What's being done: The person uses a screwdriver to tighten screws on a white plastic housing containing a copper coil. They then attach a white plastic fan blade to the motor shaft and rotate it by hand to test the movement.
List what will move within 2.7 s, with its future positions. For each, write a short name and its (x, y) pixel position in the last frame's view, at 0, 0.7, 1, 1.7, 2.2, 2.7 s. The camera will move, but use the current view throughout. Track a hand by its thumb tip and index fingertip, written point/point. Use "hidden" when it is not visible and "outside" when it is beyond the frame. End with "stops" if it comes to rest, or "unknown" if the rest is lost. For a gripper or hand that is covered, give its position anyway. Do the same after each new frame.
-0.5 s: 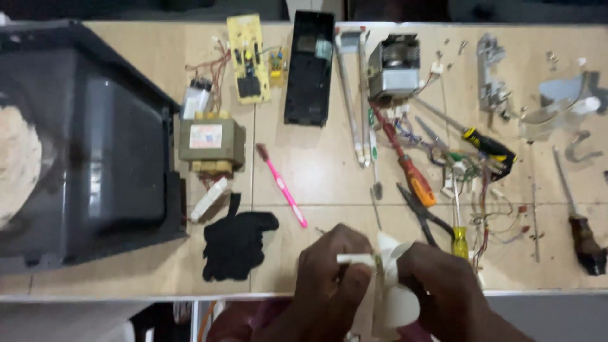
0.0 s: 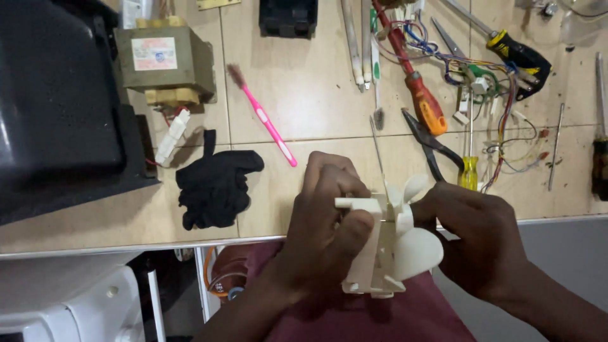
white plastic fan assembly with blade and motor housing: (385, 242) (339, 200) (342, 196) (339, 197) (312, 187) (303, 160)
left hand: (363, 206)/(366, 196) (288, 143)/(331, 136) (286, 143)/(331, 132) (273, 149)/(323, 126) (268, 108)/(324, 85) (263, 115)/(332, 106)
right hand: (416, 217)/(418, 229) (429, 226)/(425, 133) (418, 234)/(410, 129) (431, 215)/(420, 162) (413, 217)/(408, 193) (493, 206)/(507, 194)

